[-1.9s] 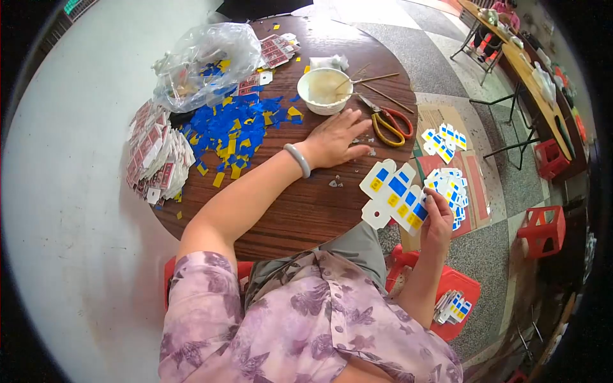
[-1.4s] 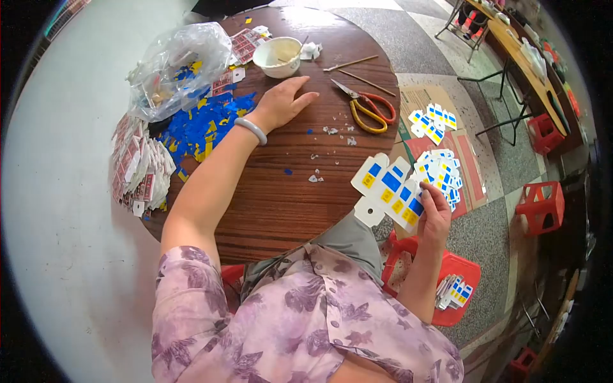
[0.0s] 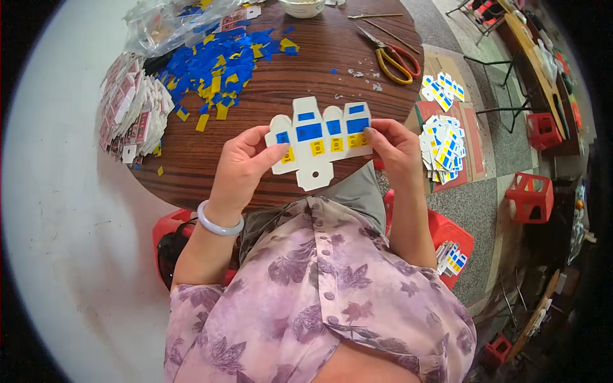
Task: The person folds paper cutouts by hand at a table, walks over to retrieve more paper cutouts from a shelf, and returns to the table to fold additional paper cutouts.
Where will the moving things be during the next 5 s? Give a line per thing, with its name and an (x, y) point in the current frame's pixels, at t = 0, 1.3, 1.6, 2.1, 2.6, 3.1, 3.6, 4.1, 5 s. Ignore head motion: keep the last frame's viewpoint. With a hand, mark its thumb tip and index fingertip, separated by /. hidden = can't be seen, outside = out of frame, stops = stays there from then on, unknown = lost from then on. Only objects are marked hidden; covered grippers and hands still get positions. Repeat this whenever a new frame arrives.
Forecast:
white paper box cutout with blue and yellow patches: (318, 140) (296, 175) (296, 176) (299, 175) (299, 177) (304, 176) (303, 180) (307, 176) (319, 173)
left hand: (282, 145)/(286, 130) (287, 137)/(290, 127) (297, 144)/(301, 141) (302, 142)/(303, 142) (305, 143)/(306, 141) (307, 145)/(307, 143) (308, 149)/(308, 147) (311, 148)/(311, 145) (309, 148)/(309, 141)
right hand: (368, 129)/(364, 125) (317, 138)/(318, 133) (316, 141)/(318, 134) (325, 145)/(321, 131) (327, 146)/(329, 137) (341, 142)/(343, 139) (340, 142)/(343, 138) (341, 144)/(340, 139) (339, 146)/(332, 140)

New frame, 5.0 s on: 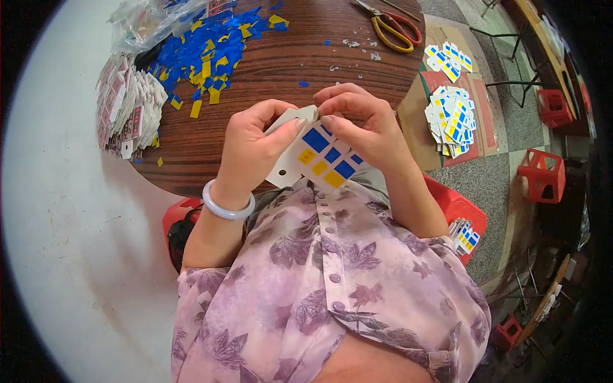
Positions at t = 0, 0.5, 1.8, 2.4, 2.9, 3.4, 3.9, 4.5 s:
white paper box cutout with blue and yellow patches: (312, 150) (319, 154) (338, 166) (336, 151) (346, 165) (366, 170) (372, 167) (351, 152)
left hand: (299, 124)/(300, 117) (311, 130)/(312, 124) (326, 151)/(331, 141) (324, 157)/(327, 142) (327, 152)/(335, 139) (353, 154)/(358, 143) (360, 154)/(364, 143) (333, 143)/(337, 131)
right hand: (331, 120)/(325, 114) (325, 126)/(329, 128) (347, 136)/(347, 136) (354, 124)/(355, 126) (387, 136)/(379, 115) (394, 140)/(391, 128) (405, 132)/(399, 124) (403, 124)/(394, 114)

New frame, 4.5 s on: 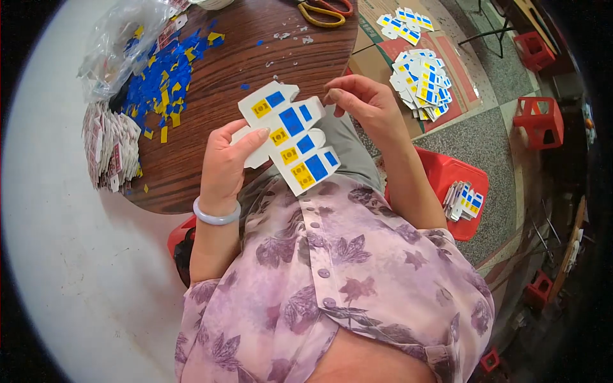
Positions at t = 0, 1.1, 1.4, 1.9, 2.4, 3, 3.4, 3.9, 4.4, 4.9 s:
white paper box cutout with blue and yellow patches: (287, 136) (278, 134) (282, 123) (280, 126) (279, 121) (293, 93) (295, 79) (242, 97) stops
black mesh bag: (184, 255) (184, 255) (184, 255) (184, 255) (184, 255) (184, 255) (184, 255) (203, 270) (197, 274) (198, 271)
left hand: (265, 132)/(271, 120) (268, 137)/(268, 115) (275, 132)/(278, 116) (270, 133)/(276, 119) (266, 130)/(271, 116) (228, 162)/(239, 159) (170, 252)/(172, 250) (187, 279)/(183, 278) (198, 277)/(193, 277) (195, 271)/(190, 270)
right hand: (336, 94)/(328, 87) (313, 138)/(309, 129) (323, 124)/(314, 119) (310, 135)/(310, 125) (315, 131)/(305, 127) (299, 103)/(293, 107) (283, 106)/(286, 110) (204, 180)/(190, 171) (225, 257)/(221, 253) (201, 262)/(194, 253)

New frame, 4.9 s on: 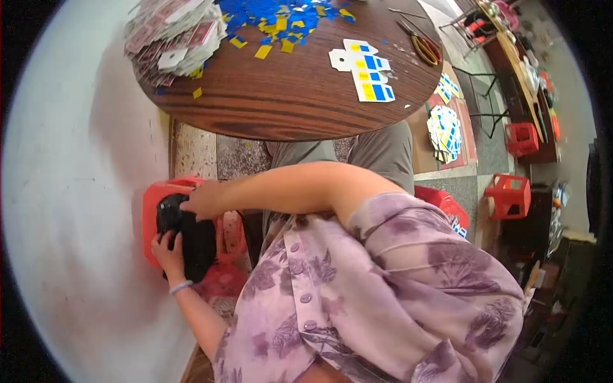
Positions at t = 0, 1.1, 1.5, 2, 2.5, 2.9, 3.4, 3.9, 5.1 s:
black mesh bag: (189, 235) (190, 234) (197, 229) (222, 188) (261, 185) (337, 206) (403, 220) (442, 216) (451, 191)
red plastic stool: (445, 208) (445, 208) (445, 208) (445, 208) (433, 230) (423, 229) (422, 245) (421, 265) (441, 286)
left hand: (177, 235)/(169, 233) (181, 233)/(171, 226) (194, 233)/(186, 237) (191, 212)/(183, 210) (228, 212)/(221, 210) (301, 227)/(292, 230) (380, 221)/(386, 222) (431, 214)/(438, 214) (445, 184)/(451, 182)
right hand: (201, 223)/(194, 209) (183, 233)/(183, 225) (191, 224)/(191, 218) (235, 196)/(226, 180) (457, 258)/(456, 256) (434, 267)/(429, 259) (431, 290)/(426, 280) (430, 304)/(425, 297) (462, 253)/(461, 250)

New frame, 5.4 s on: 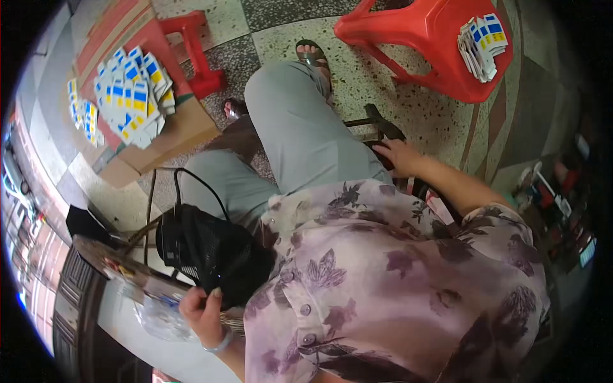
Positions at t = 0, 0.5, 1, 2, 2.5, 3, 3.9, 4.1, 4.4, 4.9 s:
black mesh bag: (213, 254) (169, 243) (128, 260) hidden hidden hidden hidden hidden hidden hidden
left hand: (216, 291)/(212, 301) (169, 295)/(160, 302) (140, 339)/(122, 341) unknown
right hand: (388, 179)/(376, 146) (396, 177)/(377, 141) (393, 170)/(385, 143) (468, 164)/(462, 160) (468, 25)/(461, 34) unknown

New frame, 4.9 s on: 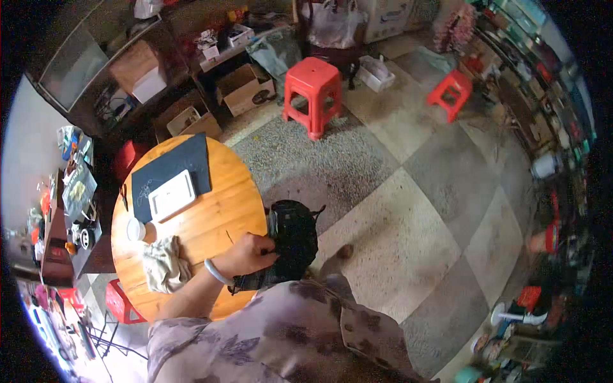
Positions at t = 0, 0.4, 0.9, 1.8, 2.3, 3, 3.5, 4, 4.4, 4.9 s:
black mesh bag: (287, 241) (299, 143) (239, 74) (215, 55) (216, 65) (215, 60) (213, 62) (219, 59) (219, 61) (221, 70)
white paper box cutout with blue and yellow patches: hidden hidden (204, 38) (204, 38) (202, 39) (202, 33) (198, 25) (215, 48) (218, 50) (217, 55)
left hand: (276, 258)/(265, 256) (290, 157)/(282, 160) (235, 83)/(231, 86) (215, 53)/(213, 55) (219, 61)/(217, 62) (219, 55)/(217, 56) (220, 55)/(218, 57) (223, 54)/(221, 55) (224, 58)/(221, 59) (227, 66)/(225, 68)
right hand: (371, 321)/(372, 321) (437, 202)/(441, 202) (345, 141)/(346, 140) (262, 41)/(262, 41) (207, 32)/(207, 31) (205, 27)/(206, 28) (206, 24)/(207, 25) (224, 42)/(224, 43) (225, 43)/(226, 44) (224, 48)/(225, 50)

